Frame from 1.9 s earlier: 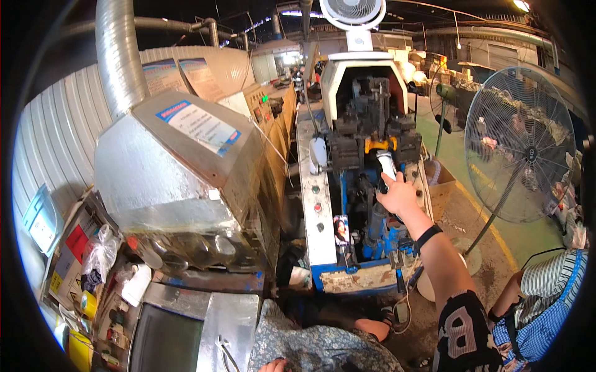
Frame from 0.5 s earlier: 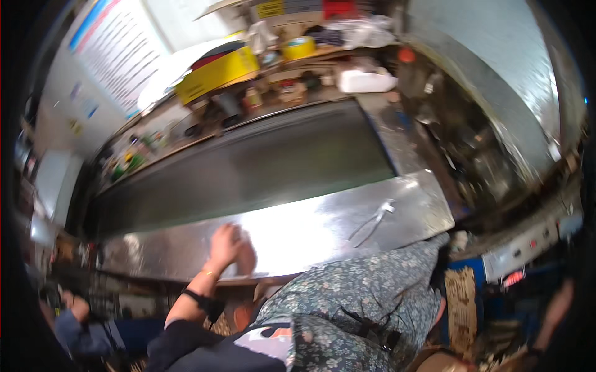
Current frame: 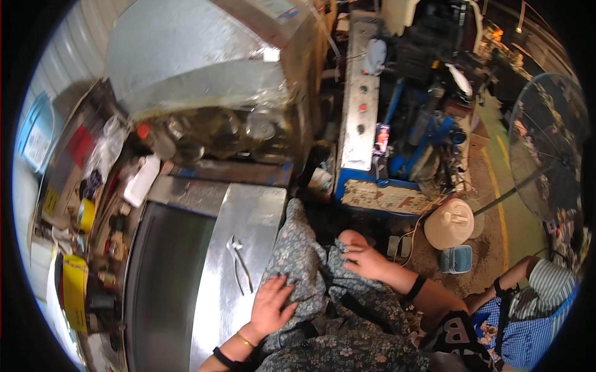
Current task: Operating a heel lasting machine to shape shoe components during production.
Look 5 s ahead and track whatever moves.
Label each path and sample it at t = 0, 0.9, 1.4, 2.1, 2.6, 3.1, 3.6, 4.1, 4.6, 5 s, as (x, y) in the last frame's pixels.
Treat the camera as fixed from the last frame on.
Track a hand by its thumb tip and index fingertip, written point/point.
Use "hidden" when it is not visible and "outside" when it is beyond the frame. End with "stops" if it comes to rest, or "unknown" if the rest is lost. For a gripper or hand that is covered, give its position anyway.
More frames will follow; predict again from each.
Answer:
black shoe with white insole: (458, 80) (447, 72) (450, 83) (332, 246) (308, 297) (322, 290) (344, 298) (211, 159) stops
left hand: (290, 305)/(287, 289) (299, 297)/(296, 288) (299, 295)/(297, 285) (293, 252)/(271, 228) (297, 270)/(289, 259) (327, 267)/(314, 249) (260, 269)/(250, 257) (242, 278)/(233, 266) (236, 282)/(228, 270) (234, 279)/(226, 268)
right hand: (347, 265)/(343, 256) (435, 85)/(446, 70) (437, 103)/(449, 84) (348, 284)/(362, 246) (324, 283)/(324, 279) (335, 267)/(333, 270) (398, 271)/(376, 272) (234, 207)/(233, 199) (320, 283)/(318, 275) (324, 300)/(320, 291)

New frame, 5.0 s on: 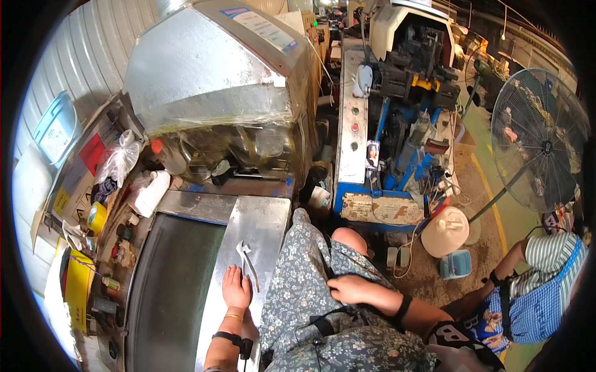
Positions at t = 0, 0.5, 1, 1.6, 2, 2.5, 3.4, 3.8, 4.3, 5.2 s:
left hand: (245, 278)/(238, 269) (242, 281)/(236, 272) (236, 281)/(229, 272) (241, 280)/(235, 271) (241, 281)/(233, 270) (242, 280)/(234, 270) (243, 284)/(237, 273) (241, 291)/(234, 281) (229, 340)/(226, 339) outside
right hand: (332, 294)/(328, 286) (333, 324)/(319, 316) (323, 323)/(309, 319) (372, 251)/(375, 230) (351, 250)/(354, 230) (357, 249)/(359, 232) (357, 253)/(350, 236) (314, 220)/(311, 221) (347, 194)/(342, 197) (359, 190)/(349, 191)

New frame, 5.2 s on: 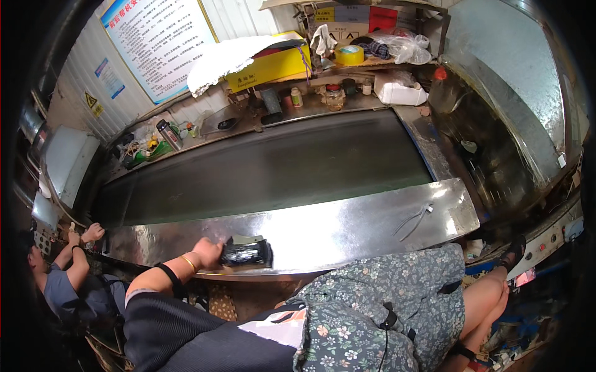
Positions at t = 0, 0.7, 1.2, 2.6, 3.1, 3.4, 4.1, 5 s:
black shoe with white insole: (244, 252) (469, 301) (450, 303) (440, 283) (436, 268) (427, 269) (470, 292) hidden
left hand: (221, 269)/(221, 243) (426, 290)/(442, 256) (455, 267)/(454, 276) (437, 259)/(444, 252) (426, 243)/(415, 237) (413, 254)/(407, 247) (461, 272)/(465, 281) (422, 282)/(422, 280)
right hand: (506, 285)/(502, 276) (452, 295)/(485, 279) (438, 290)/(459, 274) (432, 267)/(440, 275) (434, 258)/(441, 261) (423, 268)/(442, 266) (439, 301)/(472, 295) unknown

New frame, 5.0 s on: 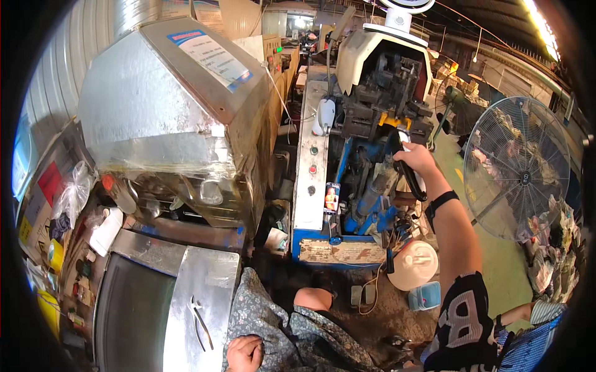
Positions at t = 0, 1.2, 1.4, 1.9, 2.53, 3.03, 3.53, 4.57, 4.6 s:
black shoe with white insole: (408, 163) (401, 129) (401, 126) (403, 121) (406, 121) hidden hidden (365, 241) (352, 258)
left hand: (259, 346)/(258, 344) (261, 340)/(261, 336) (262, 341)/(261, 338) (261, 341)/(259, 337) (259, 341)/(258, 337) (258, 339)/(259, 334) (256, 343)/(258, 338) (272, 331)/(270, 322) (274, 325)/(272, 313)
right hand: (396, 157)/(405, 142) (385, 142)/(388, 130) (385, 139)/(389, 126) (387, 132)/(391, 121) (389, 132)/(392, 121) (384, 120)/(390, 116) (385, 122)/(399, 123) (348, 265)/(371, 238) (337, 281)/(363, 253)

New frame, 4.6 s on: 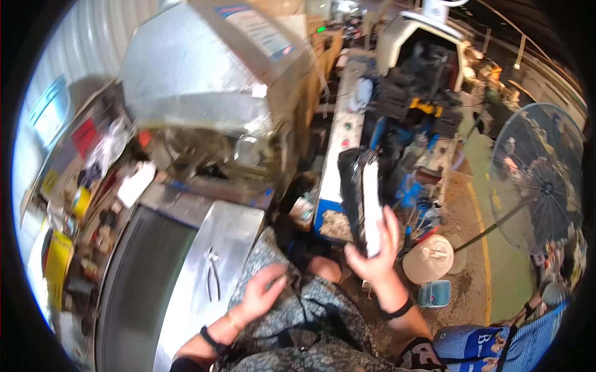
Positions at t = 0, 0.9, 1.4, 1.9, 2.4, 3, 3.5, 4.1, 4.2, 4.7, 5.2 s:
black shoe with white insole: (363, 201) (246, 205) (217, 177) stops
left hand: (284, 282)/(284, 271) (227, 295)/(211, 283) (226, 293)/(210, 282) (215, 327)/(199, 315) (207, 355)/(189, 348) (245, 311)/(235, 291) (213, 314)/(200, 299) unknown
right hand: (350, 246)/(378, 219) (242, 195)/(245, 187) (277, 319)/(270, 311) (267, 281)/(262, 276) (235, 268)/(231, 254) (253, 296)/(246, 285) (261, 287)/(252, 272) (226, 256)/(217, 239) (227, 256)/(217, 240) (227, 257)/(220, 242) (229, 260)/(217, 248)

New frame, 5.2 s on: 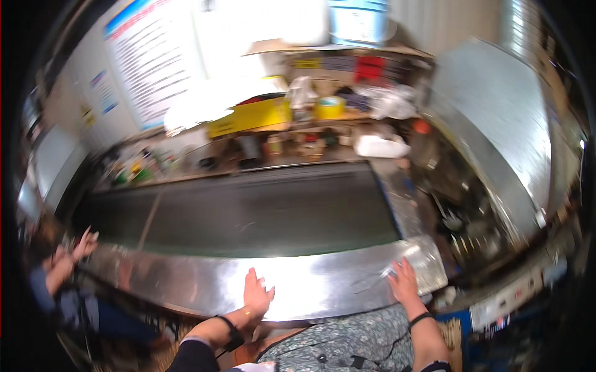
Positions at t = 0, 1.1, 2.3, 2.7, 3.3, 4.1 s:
glass jar of tea: (311, 146) (311, 146) (316, 147) (321, 159) (327, 178) (332, 292)
red jar lid: (311, 139) (311, 139) (317, 136) (321, 148) (327, 166) (344, 291)
left hand: (273, 289)/(259, 272) (351, 341)/(366, 326) (317, 162)/(305, 152) (304, 141)/(301, 139) (329, 178)/(327, 160) (341, 304)/(346, 271)
right hand: (391, 278)/(396, 263) (386, 306)/(387, 305) (332, 274)/(343, 254) (324, 272)/(336, 252) (325, 272)/(338, 252) (326, 292)/(345, 265)

